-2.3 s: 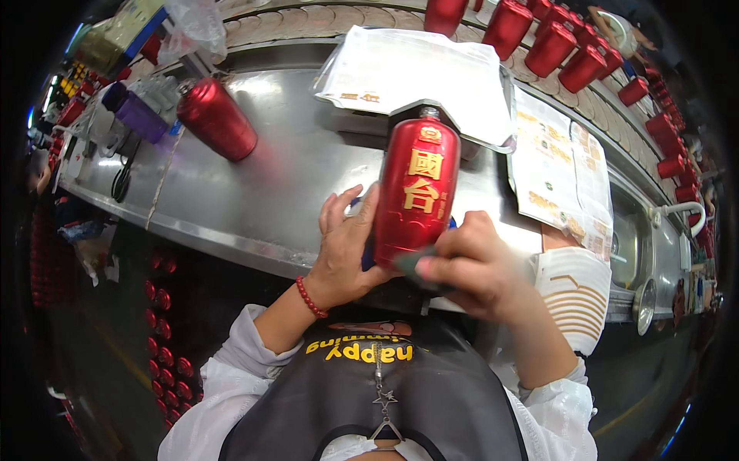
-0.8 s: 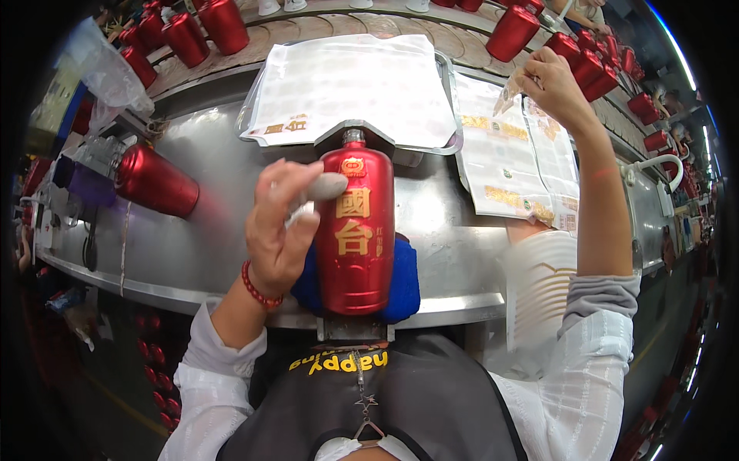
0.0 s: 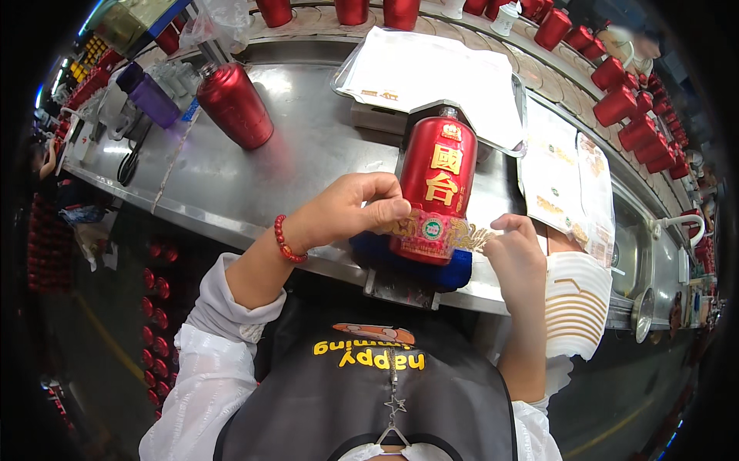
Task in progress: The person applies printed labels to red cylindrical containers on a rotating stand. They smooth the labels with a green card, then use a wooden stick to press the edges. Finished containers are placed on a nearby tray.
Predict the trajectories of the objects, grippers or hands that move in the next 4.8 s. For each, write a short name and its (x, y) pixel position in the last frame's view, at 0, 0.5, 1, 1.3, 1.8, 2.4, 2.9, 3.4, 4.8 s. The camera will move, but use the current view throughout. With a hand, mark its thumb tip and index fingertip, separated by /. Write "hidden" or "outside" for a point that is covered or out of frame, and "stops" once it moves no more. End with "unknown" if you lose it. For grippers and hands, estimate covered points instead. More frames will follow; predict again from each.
green smoothing card: hidden hidden hidden hidden hidden (490, 229) (411, 267) (465, 249) (466, 231)
left hand: (406, 212)/(392, 219) (402, 210)/(387, 214) (402, 208)/(387, 214) (404, 207)/(388, 209) (412, 208)/(398, 164) (409, 234)/(395, 165) (406, 232)/(389, 162) (409, 256)/(418, 217) (426, 259)/(418, 188)
right hand: (486, 244)/(490, 251) (478, 239)/(479, 248) (478, 239)/(475, 245) (477, 233)/(479, 237) (448, 229)/(469, 228) (466, 237)/(483, 213) (447, 267)/(450, 253) (467, 236)/(476, 229) (459, 251)/(446, 216)

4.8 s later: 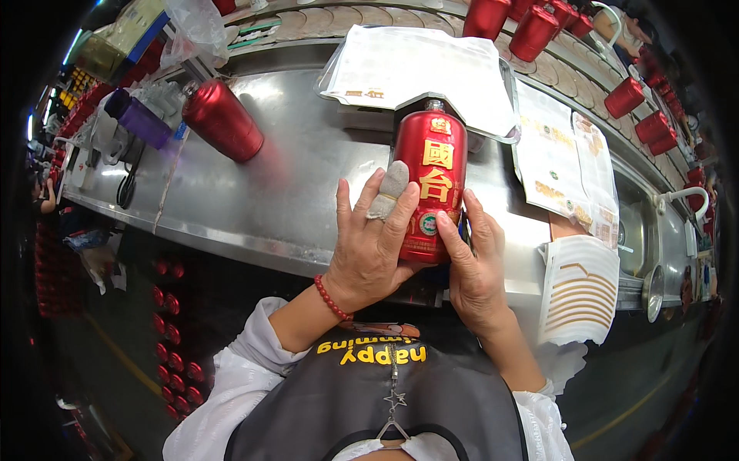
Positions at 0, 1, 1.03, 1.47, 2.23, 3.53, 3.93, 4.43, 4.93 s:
green smoothing card: (464, 227) (492, 194) (492, 195) (478, 185) hidden hidden hidden hidden (477, 194)
gold dragon label: (428, 224) (413, 221) (414, 220) (419, 221) (423, 220) (421, 219) (421, 219) (427, 222) (428, 224)
left hand: (426, 258)/(410, 189) (420, 263)/(385, 189) (421, 263)/(387, 190) (430, 267)/(411, 218) (431, 263)/(408, 214) (433, 264)/(411, 213) (433, 265)/(412, 214) (438, 268)/(422, 212) (437, 265)/(427, 212)
right hand: (459, 247)/(442, 214) (485, 202)/(483, 174) (485, 201)/(486, 175) (470, 193)/(459, 173) (473, 224)/(458, 214) (448, 234)/(457, 223) (448, 233)/(457, 222) (474, 223)/(455, 197) (458, 230)/(448, 219)

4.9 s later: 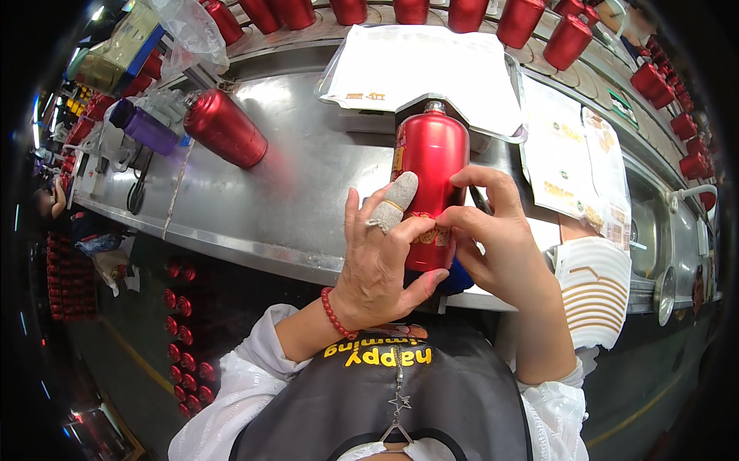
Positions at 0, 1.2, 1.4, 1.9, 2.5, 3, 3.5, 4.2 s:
green smoothing card: (480, 199) (508, 210) (512, 212) (474, 236) (478, 226) (429, 293) (430, 289) (453, 236)
gold dragon label: (430, 230) (436, 231) (434, 232) (442, 231) (421, 226) (408, 225) (433, 229) (415, 224)
left hand: (441, 272)/(429, 219) (443, 275)/(428, 209) (440, 277)/(417, 203) (423, 266)/(435, 221) (414, 262)/(381, 185) (417, 260)/(385, 183) (422, 265)/(386, 178) (424, 258)/(390, 176)
right hand: (461, 237)/(449, 226) (464, 229)/(467, 227) (507, 209)/(512, 176) (478, 223)/(485, 210) (481, 212)/(487, 204) (437, 281)/(428, 264) (437, 286)/(424, 271) (455, 212)/(465, 197)

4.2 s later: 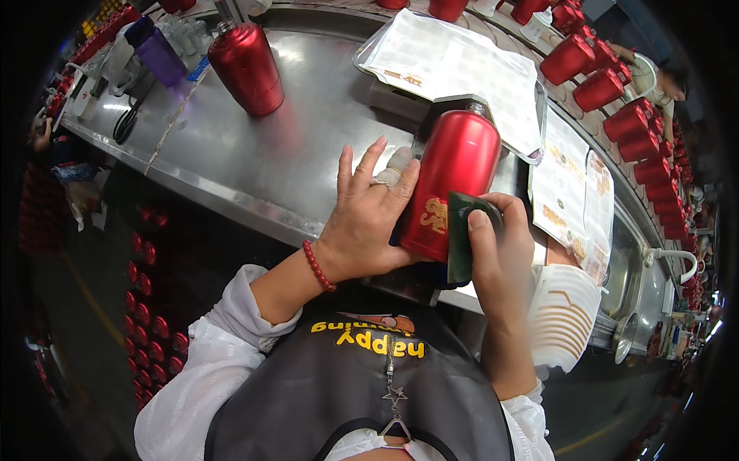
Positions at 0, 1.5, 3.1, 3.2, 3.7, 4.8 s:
green smoothing card: (466, 234) (471, 249) (486, 200) (486, 200) (486, 200) hidden
thin gold strip: hidden hidden (561, 293) (560, 292) (556, 309) (426, 245)
left hand: (425, 249)/(417, 161) (403, 261)/(439, 255) (503, 313)/(520, 312) (504, 311)/(521, 310) (548, 309)/(551, 295) (400, 239)/(391, 226)
right hand: (476, 212)/(485, 200) (482, 232)/(483, 225) (561, 292)/(564, 292) (562, 293)/(564, 294) (561, 313)/(565, 314) (452, 259)/(462, 258)

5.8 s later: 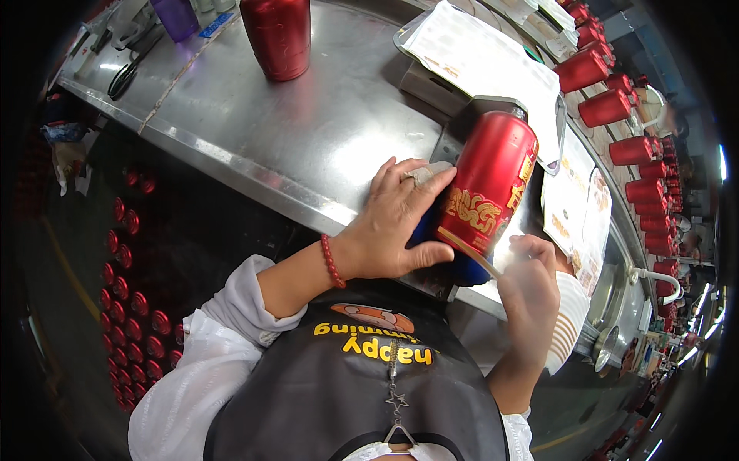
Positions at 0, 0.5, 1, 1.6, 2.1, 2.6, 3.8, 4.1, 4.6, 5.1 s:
gold dragon label: (476, 211) (477, 209) (479, 206) (477, 205) (479, 205) (480, 207) (478, 214) (479, 215) (487, 221) (496, 224)
left hand: (452, 242)/(450, 172) (465, 241)/(458, 157) (457, 219)/(447, 156) (461, 234)/(443, 156) (456, 229)/(447, 160) (459, 234)/(447, 162) (454, 237)/(445, 163) (450, 237)/(444, 163) (431, 265)/(454, 270) (443, 258)/(465, 256)
right hand: (495, 278)/(504, 281) (502, 278)/(509, 282) (508, 273)/(513, 278) (505, 268)/(510, 273) (502, 264)/(507, 269) (503, 264)/(510, 270) (510, 274)/(516, 278) (500, 267)/(505, 271) (494, 267)/(494, 274) (488, 267)/(496, 273)

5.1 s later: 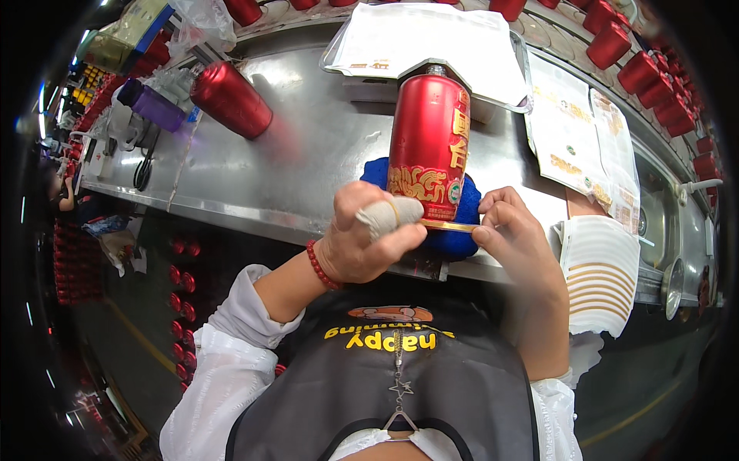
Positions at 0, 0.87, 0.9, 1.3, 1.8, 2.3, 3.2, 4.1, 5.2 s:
gold dragon label: (431, 187) (430, 187) (427, 185) (431, 185) (420, 184) (424, 184) (419, 184) (417, 182) (403, 181)
left hand: (411, 238)/(420, 229) (417, 242)/(427, 243) (411, 242)/(420, 245) (415, 241)/(430, 240) (420, 244)/(438, 237) (395, 235)/(404, 219) (398, 237)/(413, 233) (395, 238)/(415, 235) (415, 243)/(438, 241)
right hand: (474, 235)/(489, 238) (471, 233)/(483, 234) (470, 232)/(483, 234) (471, 233)/(484, 234) (477, 233)/(488, 234) (496, 246)/(511, 245) (480, 235)/(492, 237) (473, 231)/(485, 235) (465, 227)/(477, 227)

